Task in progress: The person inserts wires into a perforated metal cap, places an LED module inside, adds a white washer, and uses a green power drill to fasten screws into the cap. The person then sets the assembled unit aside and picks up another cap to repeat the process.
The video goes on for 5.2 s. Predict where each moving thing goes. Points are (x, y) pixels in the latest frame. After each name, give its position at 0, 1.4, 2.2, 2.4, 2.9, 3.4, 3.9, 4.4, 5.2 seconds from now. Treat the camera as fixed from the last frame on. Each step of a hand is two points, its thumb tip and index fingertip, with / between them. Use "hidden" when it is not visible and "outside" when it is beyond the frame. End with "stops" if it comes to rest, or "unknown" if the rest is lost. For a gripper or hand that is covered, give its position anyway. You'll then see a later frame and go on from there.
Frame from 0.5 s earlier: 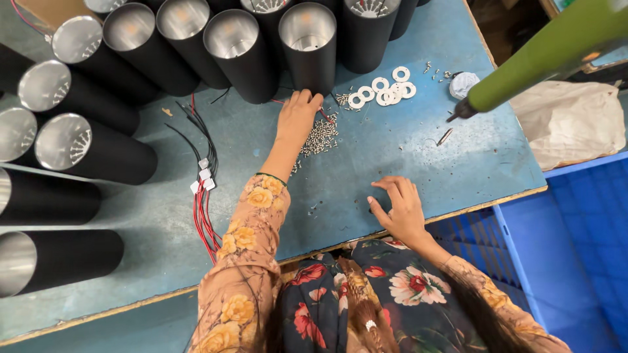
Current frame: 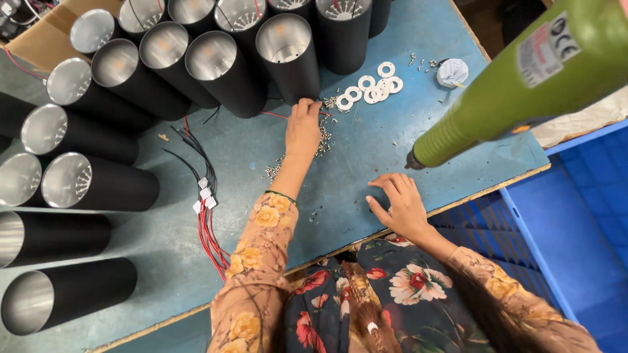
black cylindrical housing with perforated metal cap: (101, 184) (101, 184) (153, 193) (271, 203) (347, 195) (344, 185) stops
left hand: (315, 115)/(324, 94) (204, 150)/(190, 140) (172, 202)/(162, 215) (226, 220)/(232, 209) (315, 210)/(300, 193) (324, 204)/(310, 192) (319, 205)/(308, 193) (317, 205)/(310, 196) (313, 203)/(306, 195)
right hand: (370, 199)/(373, 184) (388, 180)/(390, 169) (377, 178)/(379, 166) (337, 215)/(337, 175) (347, 221)/(345, 177) (351, 213)/(353, 167) (412, 168)/(413, 154) (410, 167)/(412, 162) (396, 224)/(392, 197)

